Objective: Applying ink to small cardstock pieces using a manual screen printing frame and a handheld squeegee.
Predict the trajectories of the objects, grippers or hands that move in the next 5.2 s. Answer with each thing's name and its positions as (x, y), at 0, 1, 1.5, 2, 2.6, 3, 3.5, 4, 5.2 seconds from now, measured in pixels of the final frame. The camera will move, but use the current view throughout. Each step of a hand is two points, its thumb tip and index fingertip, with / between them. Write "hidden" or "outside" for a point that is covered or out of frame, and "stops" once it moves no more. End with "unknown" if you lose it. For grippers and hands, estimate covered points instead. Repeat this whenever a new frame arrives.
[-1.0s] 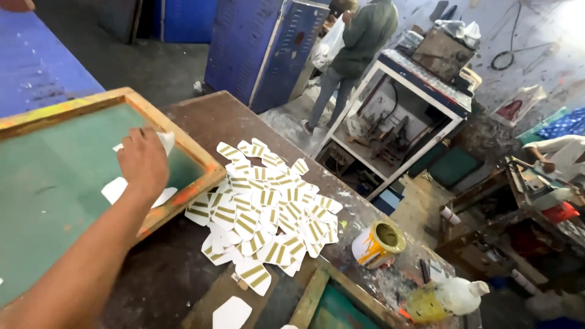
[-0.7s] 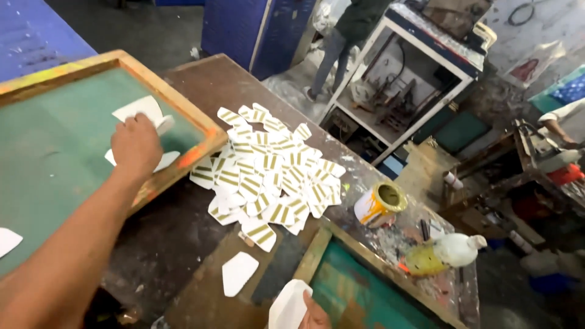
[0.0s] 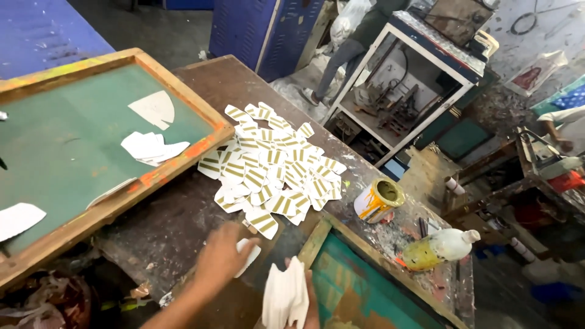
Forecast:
stack of blank white cardstock pieces: (284, 295) hidden hidden (305, 301) (298, 296) (297, 306) (266, 297) (262, 265) (241, 273)
small bunch of blank white cards: (154, 148) (170, 144) (180, 133) (227, 226) (220, 236) (221, 245) (242, 268) hidden hidden
left hand: (259, 248)/(246, 230) (158, 135)/(127, 143) (177, 123)/(172, 116) (225, 199)/(223, 194) (207, 246)/(203, 221) (206, 238)/(216, 225) (242, 258)/(234, 241) (253, 291)/(243, 234) (245, 298)/(231, 245)

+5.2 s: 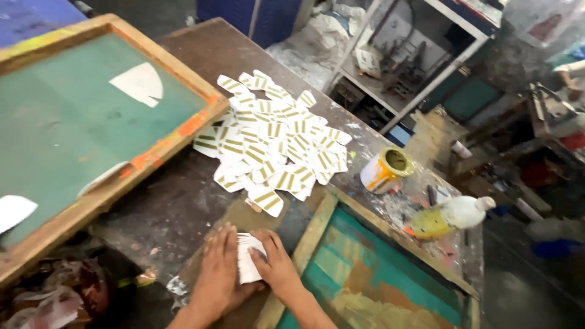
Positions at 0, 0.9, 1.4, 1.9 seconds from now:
stack of blank white cardstock pieces: (249, 258) (241, 269) stops
curved white cardstock piece: (15, 211) (15, 211) outside (220, 223)
long off-white cardstock piece: (102, 178) (202, 200) hidden hidden
left hand: (254, 282)/(236, 231) (181, 211)/(184, 203) (74, 208)/(33, 189) (200, 231)/(208, 222)

